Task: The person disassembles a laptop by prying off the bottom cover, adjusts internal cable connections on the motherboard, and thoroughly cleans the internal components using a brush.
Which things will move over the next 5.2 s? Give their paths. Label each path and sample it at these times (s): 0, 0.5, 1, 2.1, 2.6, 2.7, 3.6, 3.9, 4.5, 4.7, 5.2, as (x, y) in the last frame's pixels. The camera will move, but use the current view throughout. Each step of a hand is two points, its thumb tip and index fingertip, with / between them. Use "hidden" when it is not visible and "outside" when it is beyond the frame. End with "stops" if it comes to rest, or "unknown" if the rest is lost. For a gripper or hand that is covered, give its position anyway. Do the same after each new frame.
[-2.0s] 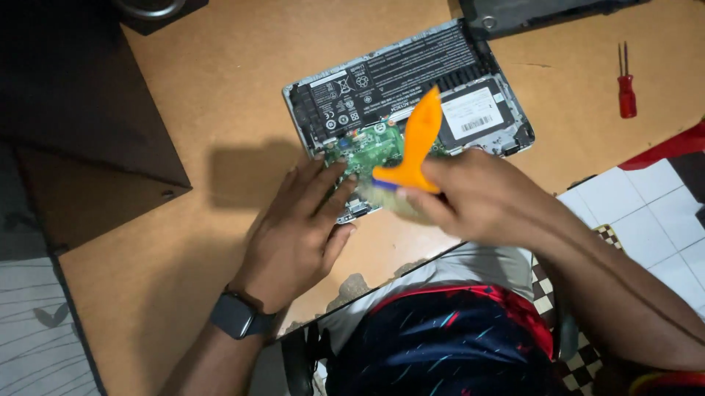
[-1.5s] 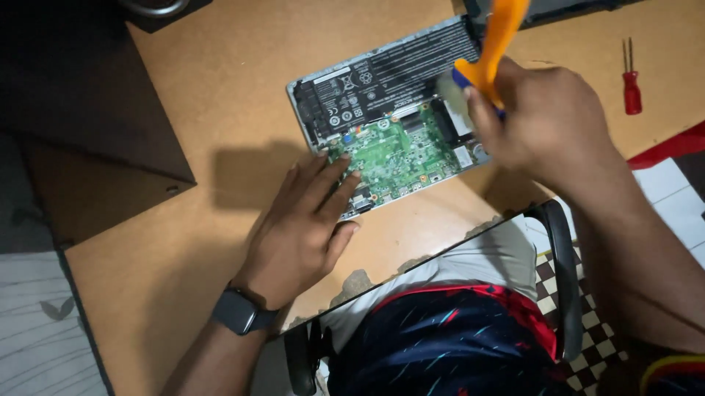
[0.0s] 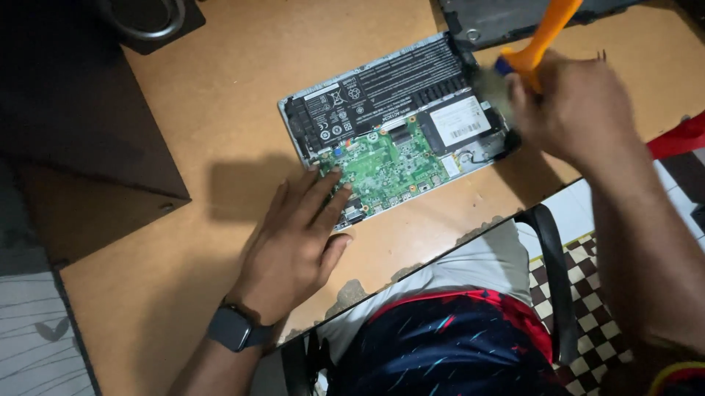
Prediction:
orange-handled brush: (529, 59) (546, 66) (519, 53) (478, 58) (391, 106) (386, 81) (274, 88) (279, 80) (324, 61) (343, 104) (374, 198)
left hand: (347, 236)/(348, 189) (333, 211)/(300, 162) (346, 224)/(309, 164) (342, 224)/(311, 164) (350, 213)/(296, 154) (350, 213)/(295, 155) (350, 213)/(296, 160) (349, 213)/(295, 160) (348, 213)/(296, 161) (347, 214)/(295, 159) (351, 229)/(296, 161)
right hand: (484, 88)/(525, 114) (520, 70)/(536, 112) (496, 65)/(509, 96) (456, 106)/(450, 95) (371, 141)/(390, 153) (377, 121)/(392, 116) (292, 99)/(312, 93) (288, 100)/(316, 90) (331, 101)/(347, 88) (341, 134)/(362, 117) (377, 193)/(383, 189)

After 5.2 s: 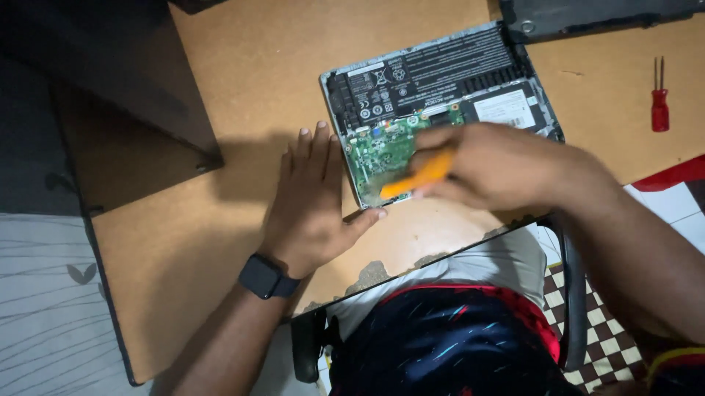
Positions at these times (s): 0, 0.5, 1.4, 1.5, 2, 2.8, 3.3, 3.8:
orange-handled brush: (412, 181) (439, 210) (428, 222) (439, 209) (489, 185) (607, 134) (605, 134) (660, 98)
right hand: (417, 176)/(422, 174) (450, 225)/(453, 211) (428, 207)/(434, 228) (459, 207)/(441, 194) (482, 202)/(474, 179) (565, 157)/(584, 161) (572, 157)/(580, 146) (619, 126)/(627, 137)

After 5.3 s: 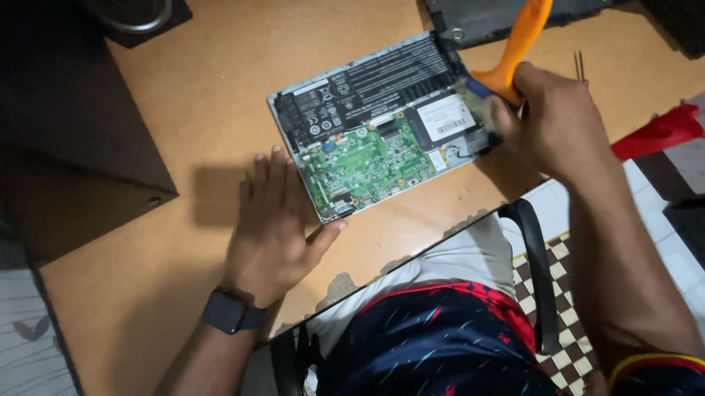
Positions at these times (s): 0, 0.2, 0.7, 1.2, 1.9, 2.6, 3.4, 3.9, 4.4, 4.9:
orange-handled brush: (503, 73) (526, 52) (546, 48) (580, 73) (457, 211) (459, 212) (455, 173) (325, 167) (478, 153) (415, 179)
left hand: (341, 223)/(291, 162) (341, 223)/(292, 162) (341, 224)/(290, 161) (339, 224)/(290, 163) (308, 229)/(301, 198) (344, 258)/(318, 209) (316, 233)/(311, 204) (308, 225)/(301, 206) (321, 246)/(318, 195) (327, 244)/(321, 192)
right hand: (501, 105)/(518, 100) (527, 76)/(542, 73) (538, 80)/(555, 76) (543, 113)/(580, 130) (423, 228)/(439, 232) (420, 222)/(437, 228) (421, 193)/(424, 205) (316, 199)/(347, 206) (438, 173)/(450, 187) (401, 205)/(423, 214)

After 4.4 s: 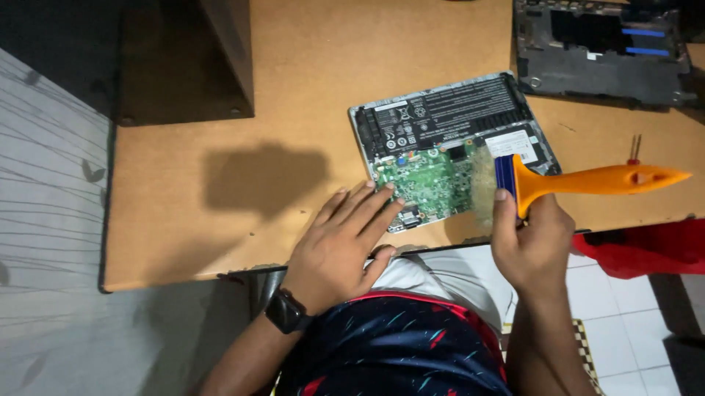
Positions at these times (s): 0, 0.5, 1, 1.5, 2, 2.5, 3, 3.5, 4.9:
orange-handled brush: (545, 184) (482, 200) (488, 203) (466, 140) (478, 142) (463, 158) (444, 145) (490, 150) (569, 120)
left hand: (395, 249)/(401, 201) (398, 249)/(399, 200) (399, 252)/(411, 217) (400, 254)/(402, 206) stops
right hand: (503, 197)/(512, 212) (467, 222)/(485, 234) (469, 227)/(503, 237) (460, 173)/(463, 179) (474, 171)/(490, 174) (467, 171)/(455, 158) (441, 163)/(443, 161) (474, 178)/(485, 185) (548, 148)/(555, 153)

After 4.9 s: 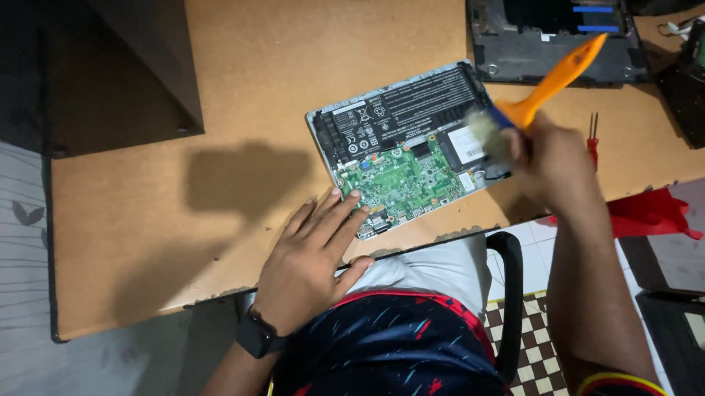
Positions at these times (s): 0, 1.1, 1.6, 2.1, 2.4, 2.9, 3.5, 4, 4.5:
orange-handled brush: (527, 107) (517, 183) (558, 165) (488, 181) (417, 195) (402, 205) (445, 156) (453, 133) (447, 133)
right hand: (508, 137)/(516, 141) (506, 202)/(524, 220) (539, 180)/(537, 189) (489, 200)/(488, 181) (435, 204)/(433, 183) (411, 213)/(411, 206) (421, 189)/(416, 174) (439, 171)/(446, 183) (444, 165)/(446, 165)

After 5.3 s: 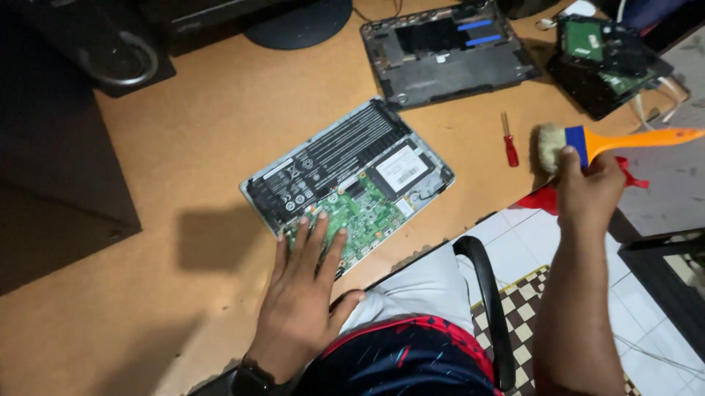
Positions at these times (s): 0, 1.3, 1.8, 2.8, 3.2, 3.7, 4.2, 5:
orange-handled brush: (600, 143) (545, 116) (539, 110) (527, 123) (527, 123) (540, 121) (410, 293) (258, 328)
dark laptop bottom cover: (448, 54) (448, 54) (448, 54) (420, 73) (305, 114) (340, 158) (376, 144) (396, 107)
left hand: (363, 291)/(345, 232) (326, 281)/(333, 241) (319, 287)/(333, 242) (293, 264)/(291, 186) (263, 190)/(254, 177) (256, 208)/(268, 178) (307, 204)/(312, 180) (348, 229)/(344, 210)
right hand: (572, 148)/(579, 164) (551, 126)/(556, 127) (527, 115)/(535, 95) (453, 126)/(445, 97) (510, 145)/(532, 104) (561, 125)/(562, 114) (488, 226)/(508, 170) (385, 260)/(379, 253)

